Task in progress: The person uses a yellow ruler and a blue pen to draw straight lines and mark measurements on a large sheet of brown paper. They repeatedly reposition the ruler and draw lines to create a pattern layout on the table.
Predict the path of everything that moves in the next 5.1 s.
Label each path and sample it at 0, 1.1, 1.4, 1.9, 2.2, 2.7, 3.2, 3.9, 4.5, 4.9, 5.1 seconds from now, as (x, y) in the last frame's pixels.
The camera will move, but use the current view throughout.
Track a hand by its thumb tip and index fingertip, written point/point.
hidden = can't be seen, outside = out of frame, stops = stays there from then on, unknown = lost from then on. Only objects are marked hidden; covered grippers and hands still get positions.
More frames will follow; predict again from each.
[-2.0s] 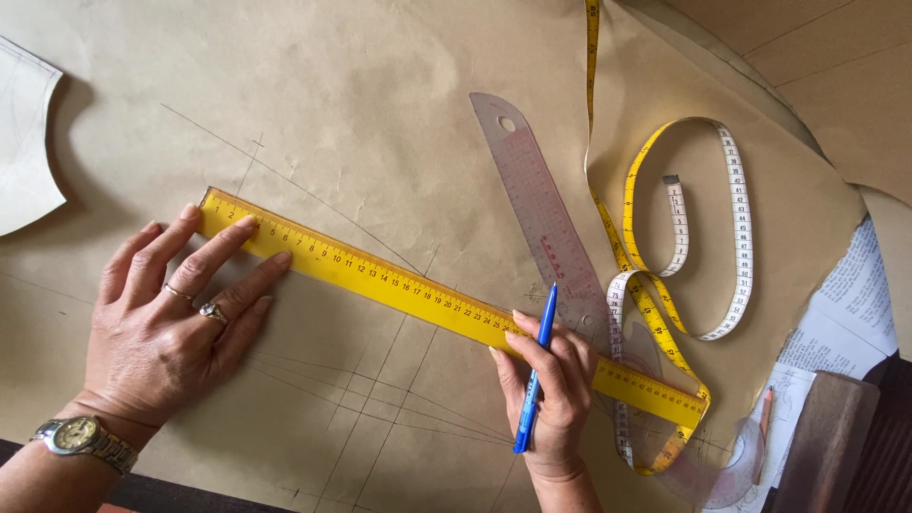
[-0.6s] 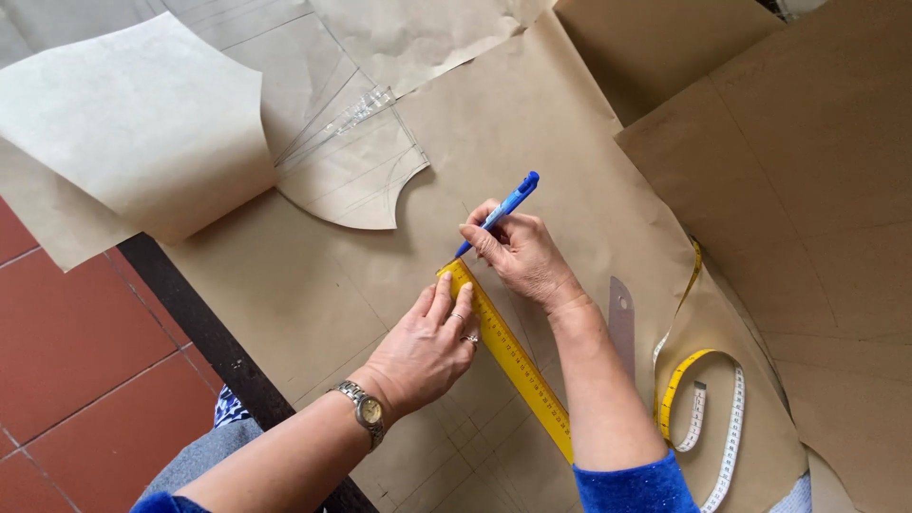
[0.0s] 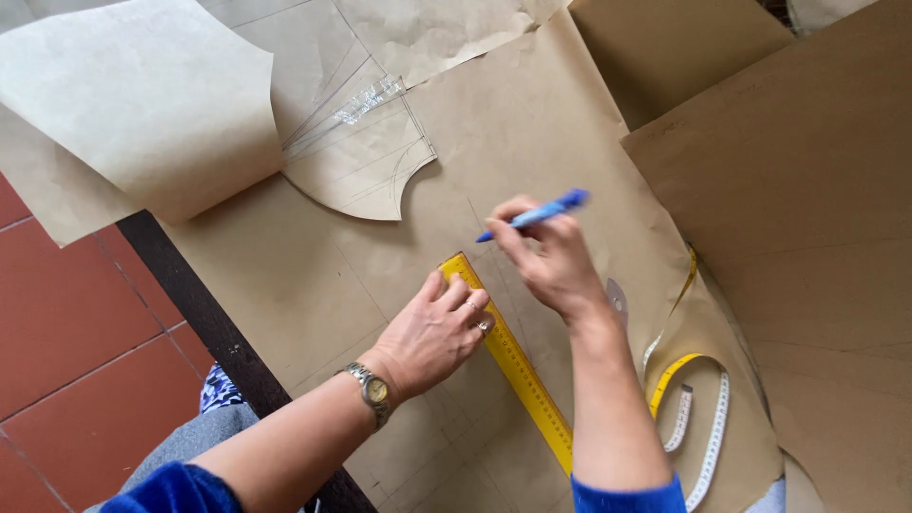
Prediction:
yellow ruler: (524, 382) (298, 387) (289, 387) (284, 389) (281, 390) (283, 390) (290, 385) (289, 385) (279, 394) stops
blue pen: (533, 217) (498, 278) (492, 275) stops
left hand: (472, 337)/(474, 330) (234, 440)/(211, 426) (274, 425)/(265, 380) (274, 424)/(265, 377) (273, 425)/(265, 378) (270, 421)/(262, 380) (270, 422)/(260, 378) (268, 420)/(259, 379) (272, 426)/(262, 381) (267, 410)/(267, 387) (343, 404)/(349, 390)
right hand: (493, 228)/(490, 234) (468, 271)/(479, 247) (454, 274)/(471, 247) (456, 273)/(473, 247) (457, 273)/(472, 249) stops

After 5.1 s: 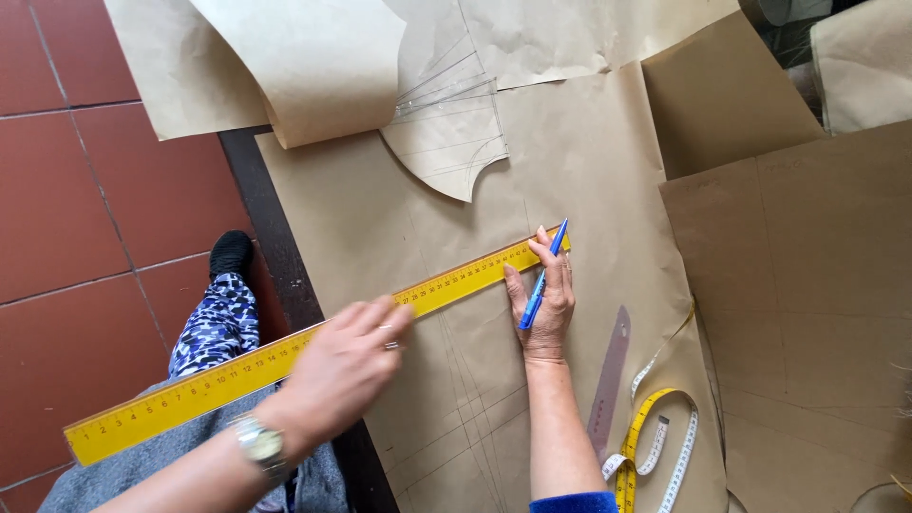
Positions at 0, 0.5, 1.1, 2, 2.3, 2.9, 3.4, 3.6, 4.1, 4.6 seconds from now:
yellow ruler: (325, 339) (334, 335) (345, 333) (340, 333) (325, 343) (333, 340) (339, 359) (258, 238) (432, 165) (274, 311)
blue pen: (543, 275) (550, 274) (390, 307) (459, 263) (526, 236) (607, 205) (543, 308) (519, 363) (585, 342) (595, 263)
left hand: (384, 361)/(390, 350) (459, 330)/(463, 308) (458, 334)/(459, 310) (457, 334)/(464, 311) (457, 335)/(465, 309) (460, 336)/(467, 310) (390, 350)/(390, 335) (382, 306)/(357, 276) (270, 289)/(291, 232) (278, 318)/(306, 272)
right hand: (510, 265)/(529, 246) (528, 256)/(528, 230) (352, 325)/(340, 313) (427, 275)/(419, 273) (493, 244)/(490, 244) (575, 207)/(577, 220) (494, 323)/(511, 281) (473, 355)/(490, 341) (573, 314)/(576, 293) (577, 241)/(584, 231)

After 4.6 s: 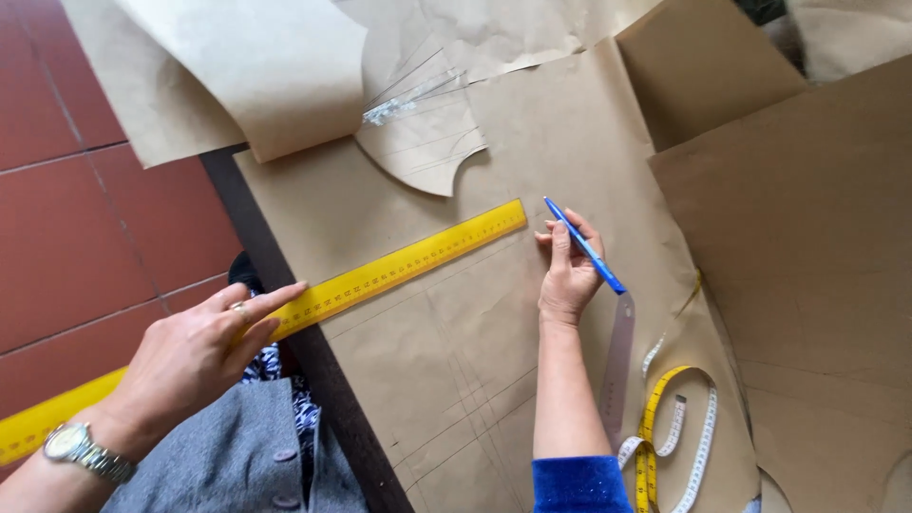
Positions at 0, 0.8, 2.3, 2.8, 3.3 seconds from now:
yellow ruler: (271, 319) (295, 315) (310, 311) (303, 316) (308, 198)
blue pen: (584, 245) (588, 249) (593, 238) (588, 238) (622, 347)
left hand: (274, 326)/(299, 281) (283, 327)/(304, 287) (285, 330)/(297, 290) (287, 331)/(297, 291) (247, 298)/(246, 254)
right hand: (563, 225)/(570, 215) (567, 224)/(566, 224) (567, 224)/(558, 222) (561, 225)/(553, 223) (604, 320)/(585, 303)

